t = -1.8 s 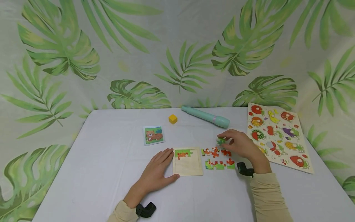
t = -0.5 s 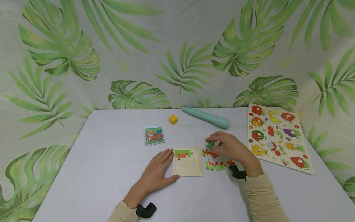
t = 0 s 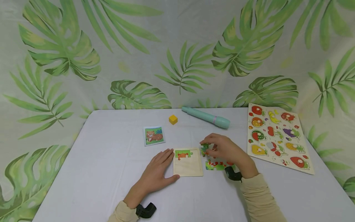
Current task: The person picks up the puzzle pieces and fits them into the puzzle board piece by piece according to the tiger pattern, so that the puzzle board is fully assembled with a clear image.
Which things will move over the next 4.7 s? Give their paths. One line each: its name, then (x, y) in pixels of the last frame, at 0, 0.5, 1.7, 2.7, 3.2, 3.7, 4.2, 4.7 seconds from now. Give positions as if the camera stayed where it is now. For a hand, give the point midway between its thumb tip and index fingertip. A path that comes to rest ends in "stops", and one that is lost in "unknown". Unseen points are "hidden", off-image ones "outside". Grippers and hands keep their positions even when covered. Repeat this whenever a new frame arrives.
green puzzle piece with foliage: (205, 148) (200, 151) (195, 154) stops
right hand: (205, 148) (200, 150) (196, 153) (196, 154) (197, 152) (202, 149) (205, 148) (208, 148)

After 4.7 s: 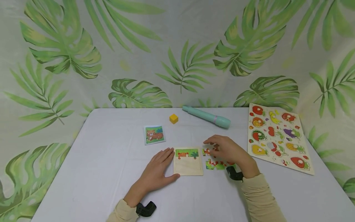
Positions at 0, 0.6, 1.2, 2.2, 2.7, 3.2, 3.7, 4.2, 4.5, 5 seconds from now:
puzzle piece with tiger cheek: (207, 152) (207, 152) (208, 151) (206, 151) (203, 151) (199, 152) (196, 154) (193, 155) (190, 156) (186, 157)
right hand: (209, 148) (209, 150) (209, 151) (208, 151) (204, 151) (200, 152) (197, 153) (194, 153) (191, 155) (187, 157)

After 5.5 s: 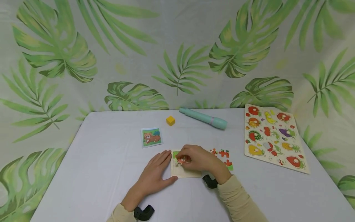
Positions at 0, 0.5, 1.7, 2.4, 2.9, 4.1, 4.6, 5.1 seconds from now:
right hand: (182, 160) (181, 162) (180, 162) (179, 162) (179, 163) (185, 158) (192, 158) (199, 157)

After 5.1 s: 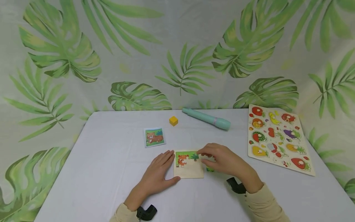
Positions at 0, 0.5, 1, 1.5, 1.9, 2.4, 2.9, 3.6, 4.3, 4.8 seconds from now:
right hand: (201, 157) (209, 155) (214, 153) (217, 153) (219, 154) (219, 155) (218, 155) (218, 155) (215, 155) (212, 154)

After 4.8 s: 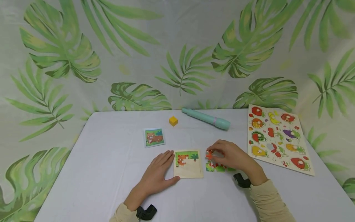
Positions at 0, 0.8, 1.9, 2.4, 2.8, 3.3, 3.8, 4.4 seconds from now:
orange tiger chest puzzle piece: (210, 155) (202, 157) (192, 162) (189, 163) stops
right hand: (211, 154) (204, 155) (194, 160) (191, 162) stops

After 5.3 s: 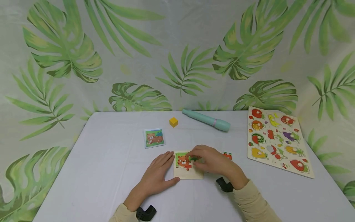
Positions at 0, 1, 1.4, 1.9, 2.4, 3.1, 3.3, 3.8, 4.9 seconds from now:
right hand: (192, 160) (204, 157) (209, 156) (216, 155) (221, 153) (227, 153) stops

